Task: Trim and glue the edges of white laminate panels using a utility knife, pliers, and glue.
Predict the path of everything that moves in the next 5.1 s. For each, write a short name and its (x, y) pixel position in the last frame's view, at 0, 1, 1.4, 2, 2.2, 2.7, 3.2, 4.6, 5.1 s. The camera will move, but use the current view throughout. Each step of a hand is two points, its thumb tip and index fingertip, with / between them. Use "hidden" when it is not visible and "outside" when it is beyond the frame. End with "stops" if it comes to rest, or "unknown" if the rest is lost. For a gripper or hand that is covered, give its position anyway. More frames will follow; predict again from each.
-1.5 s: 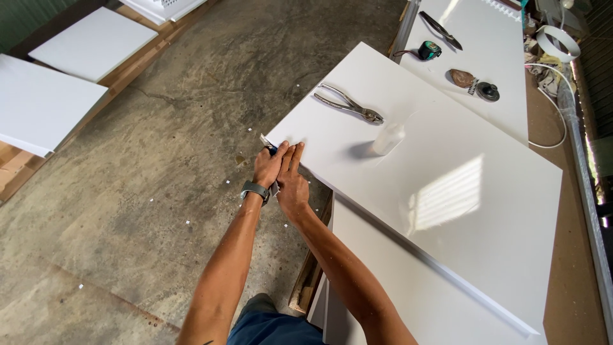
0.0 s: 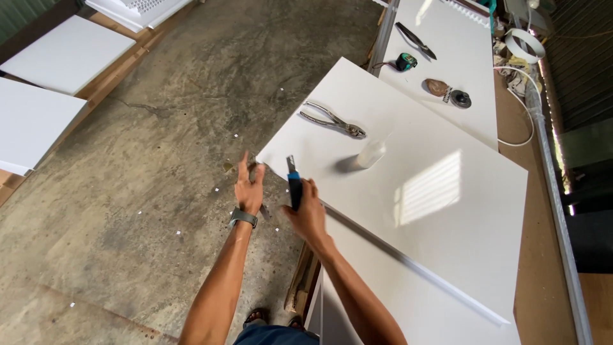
large glossy white panel: (397, 177) (403, 184) (408, 186) (388, 153) (411, 187) stops
blue and black utility knife: (294, 186) (525, 282) (538, 291) (462, 235) (446, 222) (414, 193) (414, 193) hidden hidden
metal pliers: (335, 123) (335, 123) (335, 123) (335, 123) (335, 123) (335, 123) (335, 123) (307, 159) (307, 168)
short ribbed white plastic strip: (263, 209) hidden hidden (267, 147) hidden hidden hidden hidden hidden
left hand: (260, 166)/(244, 155) (281, 151)/(274, 131) (295, 143)/(293, 115) (302, 133)/(299, 110) (298, 124)/(305, 115) (293, 135)/(327, 124) (289, 141)/(326, 135) (323, 166)/(330, 195) (317, 171)/(324, 196)
right hand: (284, 208)/(305, 179) (511, 292)/(522, 303) (522, 305)/(540, 313) (460, 261)/(475, 262) (441, 257)/(467, 257) (339, 246)/(367, 253) (267, 165)/(286, 175) (298, 172)/(313, 189) (297, 178)/(308, 192)

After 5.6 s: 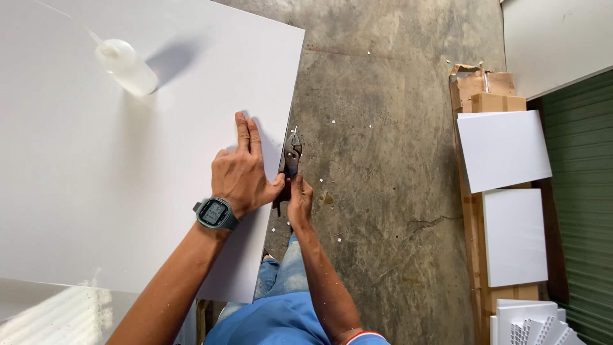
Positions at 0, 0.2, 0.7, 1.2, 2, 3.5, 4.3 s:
metal pliers: (291, 164) (304, 170) (297, 171) (289, 160) (294, 144) (293, 175) (285, 143)
left hand: (277, 174)/(247, 118) (278, 174)/(244, 119) (278, 173)/(240, 124) (276, 170)/(244, 125) (274, 176)/(244, 131) (273, 178)/(243, 129) (257, 183)/(220, 143)
right hand: (301, 175)/(281, 180) (300, 182)/(281, 183) (305, 178)/(281, 182) (302, 174)/(283, 181) (305, 153)/(284, 164) (294, 180)/(272, 186) (303, 152)/(280, 153)

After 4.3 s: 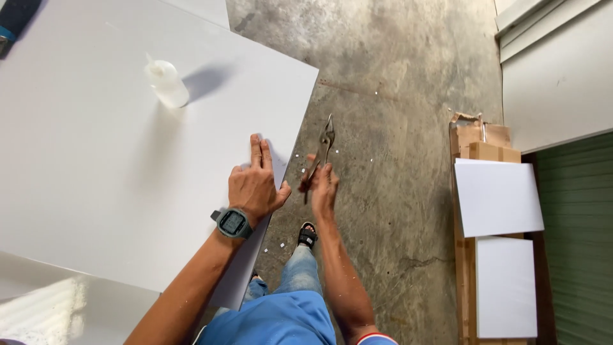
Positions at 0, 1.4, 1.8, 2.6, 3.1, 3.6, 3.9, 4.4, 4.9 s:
metal pliers: (321, 156) (145, 63) (142, 91) (155, 104) stops
translucent glue squeeze bottle: (168, 84) (168, 84) (168, 84) (167, 262) (230, 275) (233, 273) (244, 273) (253, 270) (254, 270)
short ribbed white plastic strip: hidden (299, 273) (310, 268) (316, 257) (317, 254) (311, 248) (306, 250) (303, 256) (306, 280)
left hand: (282, 184)/(259, 140) (251, 300)/(257, 288) (283, 322)/(275, 300) (277, 295)/outside (276, 295)/outside (273, 290)/(282, 340) (269, 290)/(281, 344) (284, 316)/(281, 309) (279, 325)/(284, 317)
right hand: (330, 166)/(308, 161) (163, 68)/(168, 51) (162, 95)/(146, 74) (188, 254)/(132, 258) (235, 258)/(207, 287) (242, 264)/(222, 283) (251, 263)/(232, 280) (255, 261)/(235, 274) (257, 260)/(238, 275)

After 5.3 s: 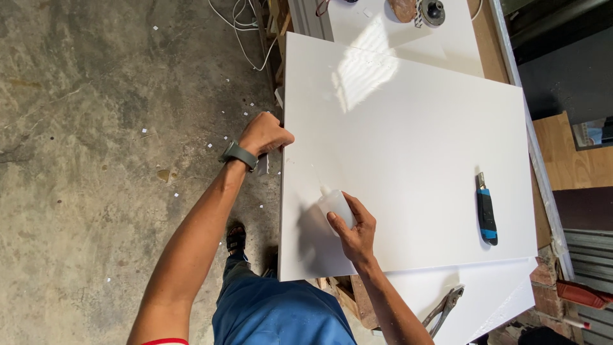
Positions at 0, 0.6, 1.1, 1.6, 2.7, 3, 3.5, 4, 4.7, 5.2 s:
translucent glue squeeze bottle: (336, 210) (332, 213) (331, 212) (330, 210) (324, 200) stops
short ribbed white plastic strip: (265, 163) (276, 152) (281, 152) (259, 160) (264, 227) stops
left hand: (280, 141)/(279, 141) (279, 135)/(278, 135) (285, 137)/(288, 140) (282, 140)/(277, 142) (299, 184)/(283, 143) (299, 184)/(283, 143) (296, 182)/(280, 142) stops
right hand: (329, 214)/(337, 194) (325, 220)/(334, 200) (323, 217)/(331, 198) (322, 212)/(331, 195) (316, 203)/(328, 187) stops

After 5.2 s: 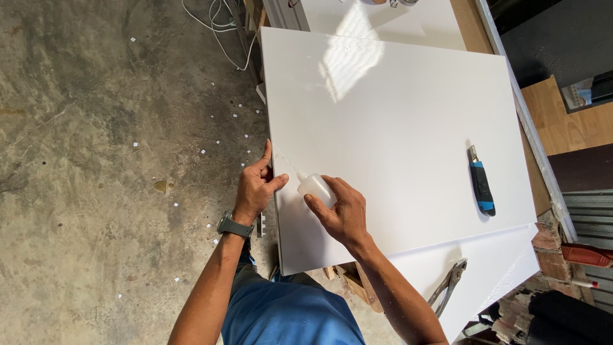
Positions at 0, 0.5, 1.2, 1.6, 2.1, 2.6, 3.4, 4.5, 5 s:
translucent glue squeeze bottle: (316, 192) (317, 196) (318, 202) (321, 204) (355, 197) (489, 260) (487, 245) stops
short ribbed white plastic strip: (261, 223) (259, 222) (260, 237) (261, 237) (261, 236) (216, 225) (249, 237) hidden hidden
left hand: (286, 175)/(269, 142) (284, 173)/(268, 140) (292, 188)/(267, 146) (290, 184)/(269, 147) (289, 186)/(268, 148) (242, 184)/(226, 147) (273, 188)/(250, 149) (257, 165)/(256, 158) (254, 145)/(247, 122)
right hand: (308, 197)/(319, 181) (308, 201)/(318, 185) (311, 208)/(319, 190) (315, 211)/(321, 193) (351, 209)/(349, 188) (473, 256)/(501, 258) (367, 217)/(352, 202) (320, 73)/(297, 68) (332, 72)/(311, 61)

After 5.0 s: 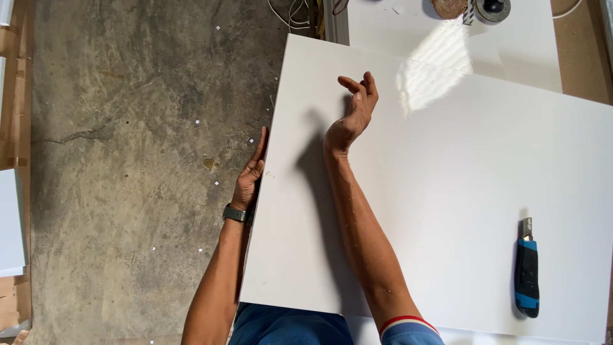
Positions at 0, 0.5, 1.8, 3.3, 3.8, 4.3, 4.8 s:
short ribbed white plastic strip: hidden hidden hidden hidden (239, 238) (239, 220) (239, 223)
left hand: (261, 160)/(263, 133) (267, 134)/(269, 107) (268, 150)/(274, 126) (281, 192)/(268, 155) (267, 186)/(257, 155) (267, 180)/(260, 144) (268, 176)/(264, 147)
right hand: (359, 98)/(340, 81) (354, 96)/(339, 79) (351, 89)/(341, 68) (314, 86)/(324, 46) (297, 93)/(310, 63) (288, 142)/(299, 110) (292, 137)/(303, 107)

